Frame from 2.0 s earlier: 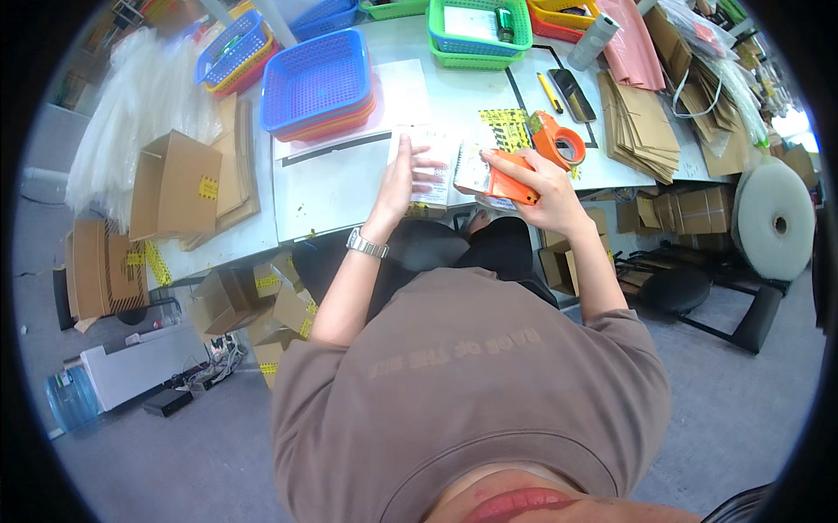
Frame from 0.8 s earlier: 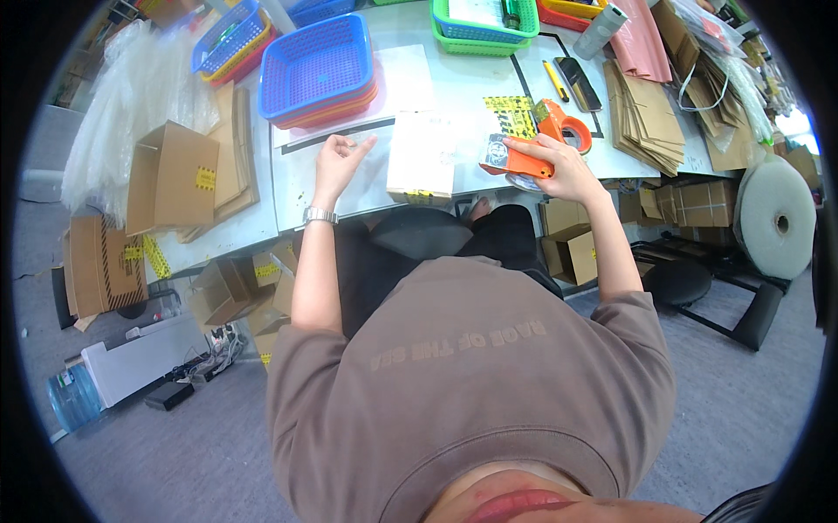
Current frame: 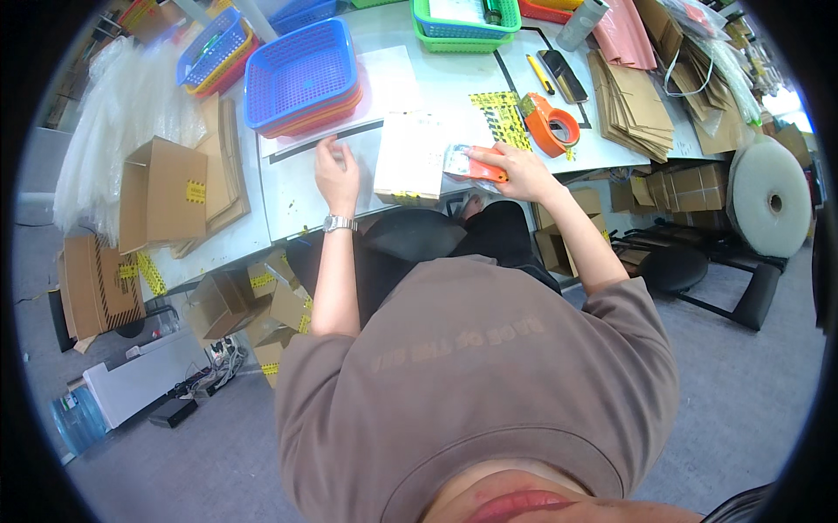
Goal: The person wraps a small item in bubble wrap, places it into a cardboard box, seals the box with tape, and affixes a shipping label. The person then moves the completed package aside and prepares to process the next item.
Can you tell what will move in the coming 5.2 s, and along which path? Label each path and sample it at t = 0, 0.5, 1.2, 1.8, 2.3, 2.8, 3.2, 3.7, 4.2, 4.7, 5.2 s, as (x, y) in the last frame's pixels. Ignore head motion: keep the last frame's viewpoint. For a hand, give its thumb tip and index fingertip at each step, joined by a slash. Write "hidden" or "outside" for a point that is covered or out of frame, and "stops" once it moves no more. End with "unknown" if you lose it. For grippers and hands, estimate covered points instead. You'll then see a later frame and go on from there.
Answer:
small cardboard box with white label: (410, 158) (397, 165) (396, 161) (405, 174) stops
orange dispenser with clear tape: (478, 167) (480, 191) (533, 177) (500, 164) (469, 162) (501, 158) (487, 157) (476, 167) (472, 167) (464, 168) (496, 113)
left hand: (361, 148)/(343, 136) (429, 156)/(418, 118) (438, 164)/(419, 106) (407, 153)/(373, 131) (417, 147)/(428, 158) (348, 135)/(347, 147) (363, 139)/(351, 150) (376, 157)/(357, 151) (401, 137)/(399, 112) (438, 155)/(421, 127) (440, 121)/(406, 91)
right hand: (496, 180)/(468, 153) (497, 209)/(470, 178) (547, 180)/(531, 155) (516, 179)/(490, 141) (492, 179)/(454, 144) (516, 178)/(489, 139) (504, 173)/(477, 137) (488, 181)/(466, 147) (488, 184)/(466, 150) (489, 187)/(470, 166) (483, 135)/(477, 107)

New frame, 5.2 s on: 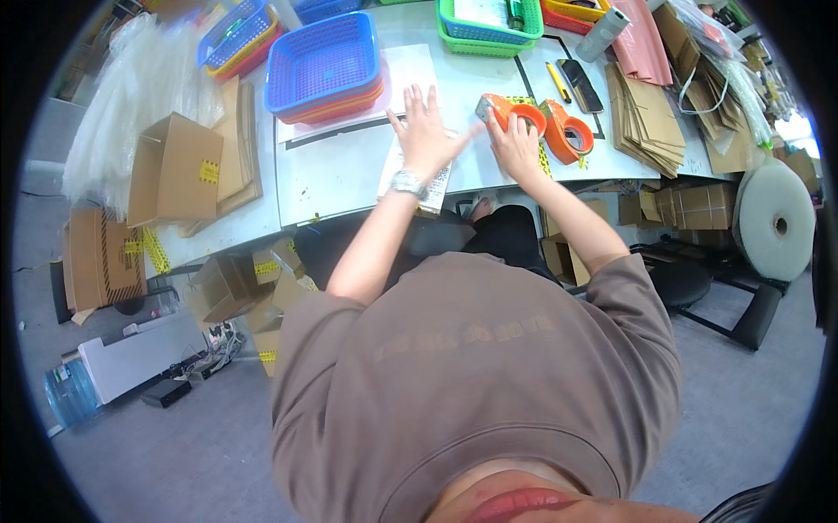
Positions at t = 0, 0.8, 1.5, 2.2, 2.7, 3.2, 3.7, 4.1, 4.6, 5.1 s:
small cardboard box with white label: (418, 167) (426, 165) (425, 172) (415, 203) (326, 236) (298, 266) (285, 315) (283, 303) stops
left hand: (459, 120)/(427, 88) (390, 131)/(383, 122) (417, 127)/(409, 124) (357, 142)/(401, 150) (315, 207)/(360, 184) (295, 264)/(302, 257) (279, 322)/(278, 326) (336, 249)/(325, 246) (402, 232)/(401, 223) (381, 228)/(379, 218)
right hand: (499, 137)/(495, 110) (444, 122)/(459, 98) (439, 211)/(429, 164) (458, 210)/(449, 168) (394, 231)/(379, 184) (345, 303)/(304, 304) (388, 227)/(377, 217) (466, 100)/(468, 75) (512, 26)/(537, 47) (533, 25)/(546, 34)

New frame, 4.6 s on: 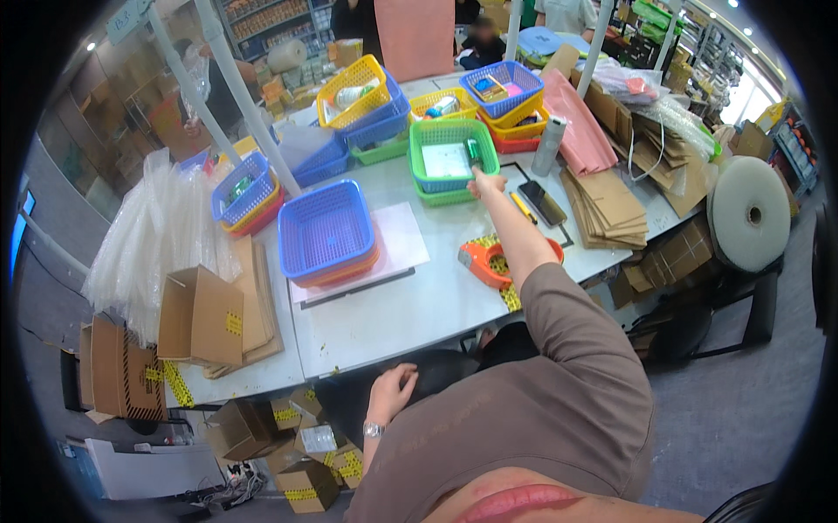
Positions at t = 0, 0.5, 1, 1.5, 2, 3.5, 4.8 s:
green plastic basket: (453, 153) (454, 154) (437, 126) (451, 320) (421, 305) (421, 304) (314, 210)
small green bottle: (474, 153) (472, 151) (442, 116) (424, 334) (395, 327) (488, 287) (484, 286)
white printed paper slip: (445, 161) (447, 162) (440, 141) (465, 317) (430, 320) (431, 322) (325, 218)
left hand: (413, 375)/(412, 368) (395, 374)/(392, 365) (392, 373)/(383, 358) (415, 369)/(396, 332) (417, 357)/(399, 350) (436, 357)/(426, 314) (328, 244)/(333, 237)
right hand: (473, 167)/(497, 179) (489, 160)/(501, 164) (516, 125)/(513, 120) (429, 266)/(413, 256) (412, 302)/(391, 307) (487, 295)/(490, 289) (486, 290)/(486, 288)

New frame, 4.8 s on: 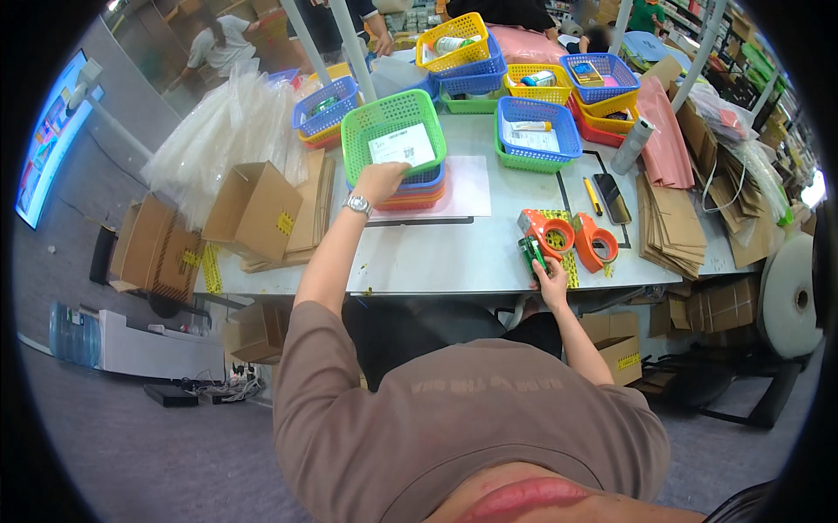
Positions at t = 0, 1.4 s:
green plastic basket: (393, 137) (398, 160)
small green bottle: (534, 255) (504, 189)
white printed paper slip: (402, 148) (399, 172)
left hand: (398, 171)/(405, 167) (448, 282)/(433, 248)
right hand: (535, 261)/(536, 260) (502, 195)/(504, 164)

